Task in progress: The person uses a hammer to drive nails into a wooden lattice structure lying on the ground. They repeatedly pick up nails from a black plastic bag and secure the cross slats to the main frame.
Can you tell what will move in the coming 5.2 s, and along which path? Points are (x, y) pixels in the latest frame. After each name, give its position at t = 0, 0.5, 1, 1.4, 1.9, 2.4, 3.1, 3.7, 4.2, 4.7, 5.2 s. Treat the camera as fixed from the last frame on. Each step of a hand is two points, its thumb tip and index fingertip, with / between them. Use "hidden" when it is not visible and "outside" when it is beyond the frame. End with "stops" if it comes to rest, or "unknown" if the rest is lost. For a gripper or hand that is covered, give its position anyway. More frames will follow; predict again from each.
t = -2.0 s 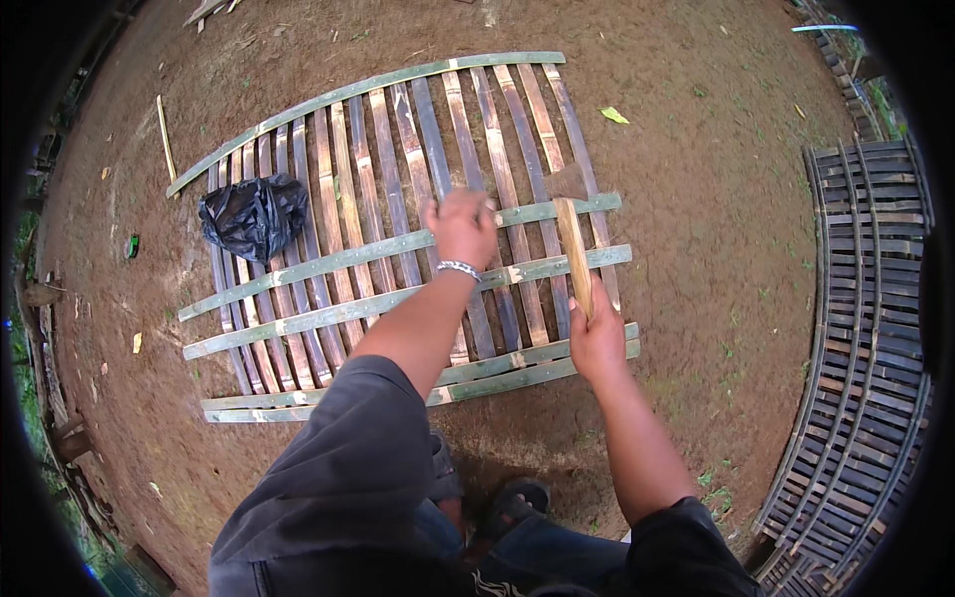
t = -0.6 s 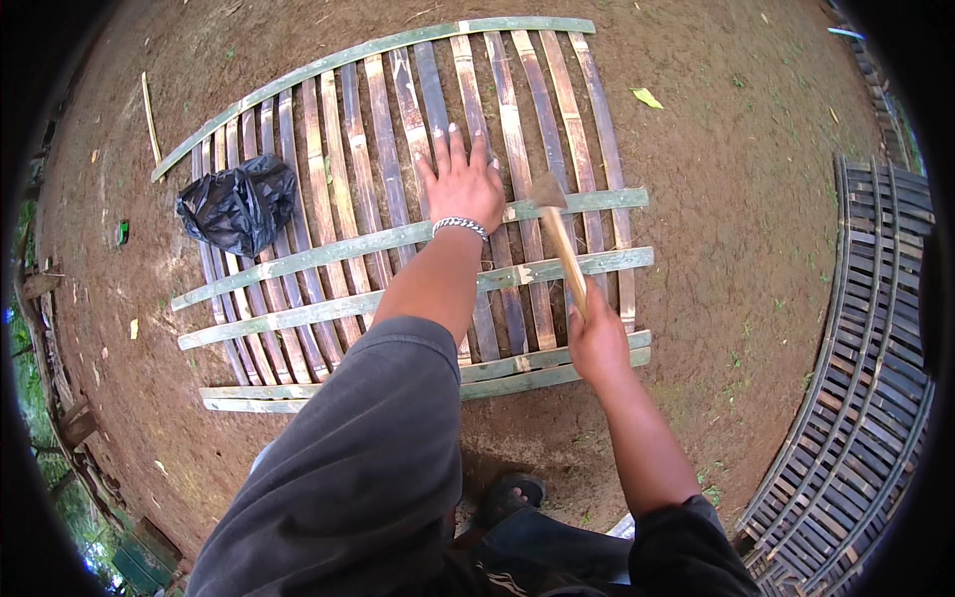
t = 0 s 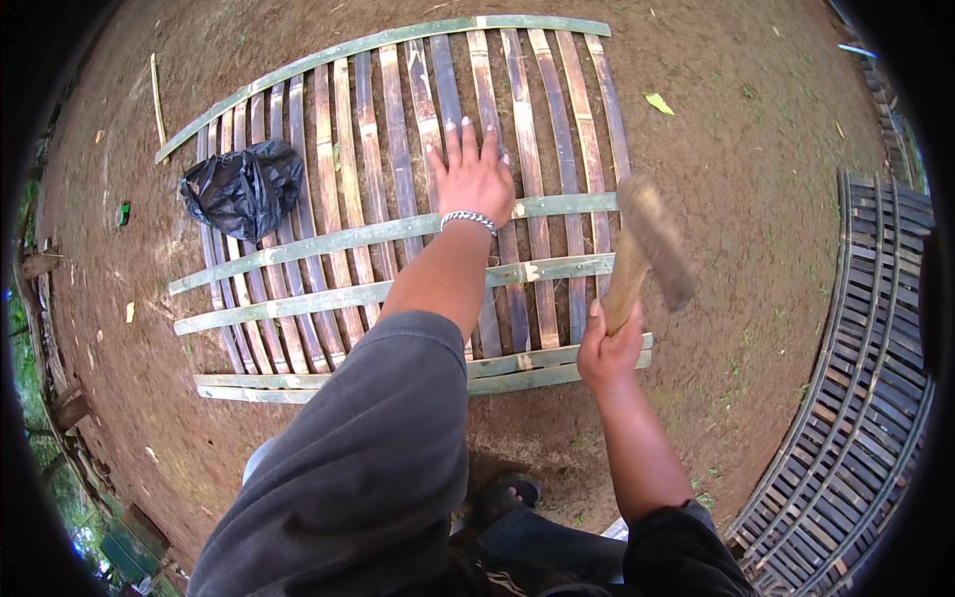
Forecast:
wooden-handled hatchet: (633, 257) (562, 248) (595, 229) (590, 256) (601, 374) (582, 366) (636, 370) (640, 341) (608, 374) (595, 382) (591, 389)
left hand: (500, 162)/(485, 130) (500, 163)/(486, 130) (498, 162)/(484, 131) (500, 162)/(484, 130) (445, 236)/(448, 200) (426, 222)/(436, 195) (424, 244)/(425, 204) (267, 191)/(251, 180) (262, 206)/(262, 199) (260, 206)/(257, 193) (254, 206)/(255, 199)
right hand: (591, 311)/(621, 277) (575, 315)/(592, 278) (585, 304)/(603, 272) (589, 328)/(605, 298) (575, 429)/(595, 409) (559, 428)/(574, 408) (603, 429)/(618, 408) (603, 410)/(618, 387) (582, 440)/(593, 423) (574, 450)/(586, 429) (569, 455)/(580, 436)

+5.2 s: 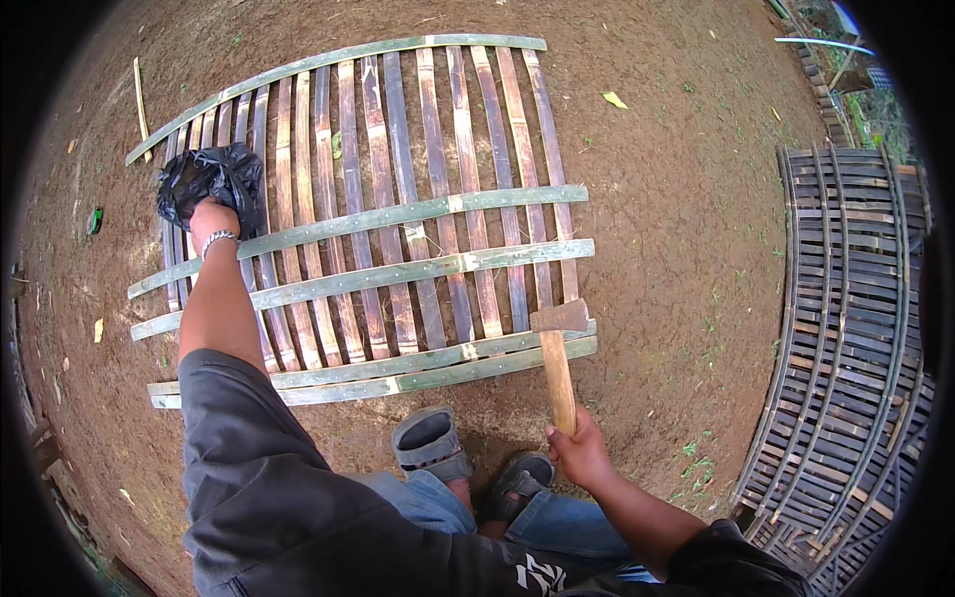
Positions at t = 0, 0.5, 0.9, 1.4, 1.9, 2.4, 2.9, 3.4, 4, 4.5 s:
wooden-handled hatchet: (557, 360) (556, 357) (555, 357) (556, 360) (554, 317) (548, 312) (548, 247) (531, 236) (528, 236) (564, 215)
small metal nail: hidden hidden hidden (185, 156) (499, 193) stops
left hand: (216, 207)/(217, 203) (218, 209)/(215, 205) (214, 204)/(206, 204) (195, 158)/(190, 153) (498, 197)/(496, 191) (502, 195)/(500, 190) (504, 203)/(500, 199) stops
right hand: (546, 430)/(554, 411) (545, 428)/(554, 407) (542, 428)/(551, 405) (542, 429)/(551, 411) (533, 392)/(543, 368) (529, 384)/(539, 359) (534, 315)/(545, 294) (545, 302)/(557, 269) (546, 303)/(555, 267) (556, 270)/(569, 247)

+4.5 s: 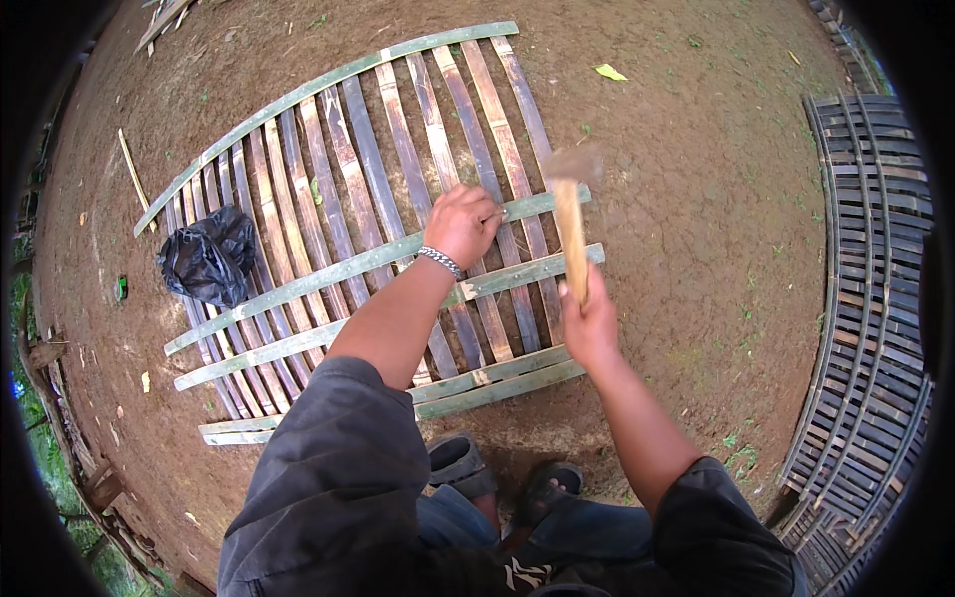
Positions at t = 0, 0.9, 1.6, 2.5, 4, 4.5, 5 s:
wooden-handled hatchet: (570, 221) (593, 155) (585, 144) (683, 250) (624, 286) (581, 268) (620, 261)
left hand: (498, 216)/(495, 215) (483, 201)/(495, 170) (474, 228)/(467, 205) (521, 235)/(516, 213) unknown
right hand: (566, 285)/(580, 255) (563, 208)/(574, 192) (556, 201)/(576, 182) (642, 316)/(656, 291) (593, 345)/(616, 310) (589, 332)/(602, 304) (593, 329)/(613, 294)

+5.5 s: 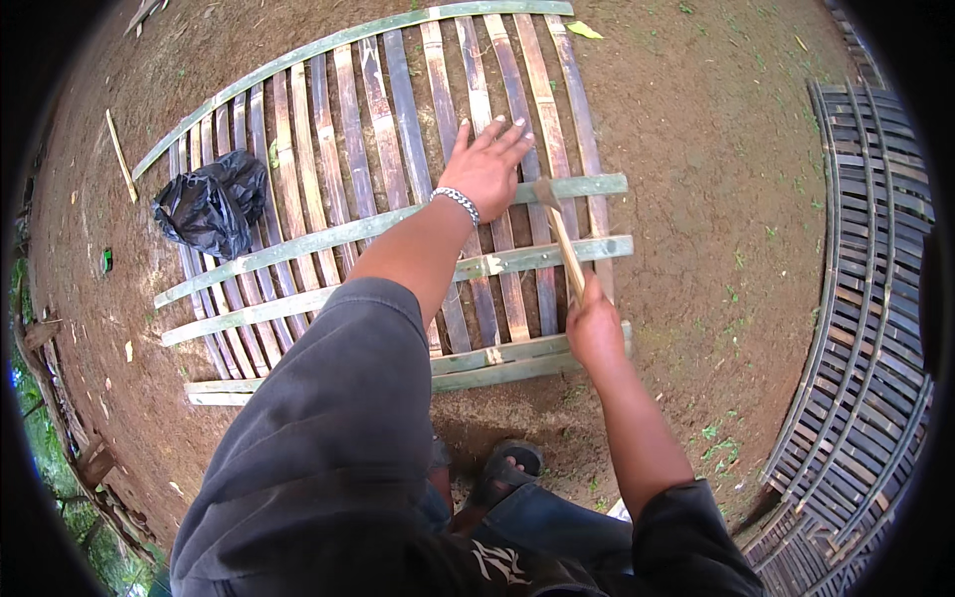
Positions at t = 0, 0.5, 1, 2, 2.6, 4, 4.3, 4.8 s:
wooden-handled hatchet: (560, 233) (625, 298) (575, 356) (561, 350) (559, 341) (593, 226) (601, 232) (582, 226)
small metal nail: hidden hidden hidden hidden (188, 166) (566, 186) stops
left hand: (508, 170)/(526, 138) (388, 219)/(391, 185) (231, 213)/(233, 207) (217, 215)/(213, 205) (194, 167)/(188, 161) (560, 189)/(558, 187) stops
right hand: (574, 300)/(585, 273) (592, 358)/(615, 334) (555, 424)/(570, 401) (538, 416)/(552, 391) (537, 406)/(553, 381) (582, 297)/(603, 267) (588, 298)/(607, 268) (579, 299)/(596, 267)

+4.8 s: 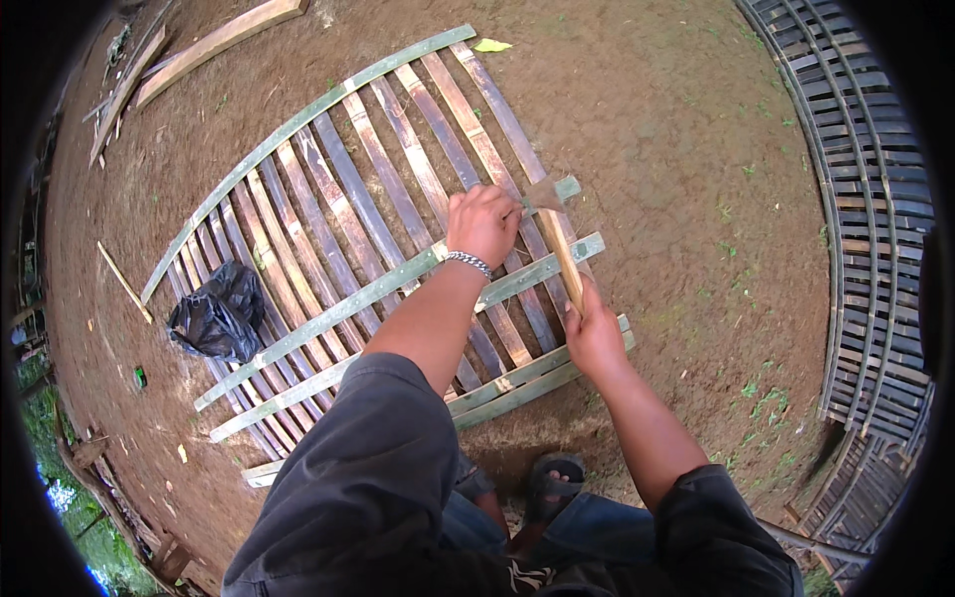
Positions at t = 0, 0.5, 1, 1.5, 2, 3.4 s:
wooden-handled hatchet: (555, 237) (563, 236) (577, 240) (586, 240) (570, 244) (697, 536)
left hand: (518, 212)/(517, 211) (518, 211)/(517, 212) (520, 212)/(519, 211) (503, 213)/(503, 180) unknown
right hand: (571, 309)/(580, 273) (574, 306)/(586, 271) (572, 306)/(585, 271) (577, 308)/(593, 271) (569, 309)/(581, 273) (677, 575)/(682, 570)

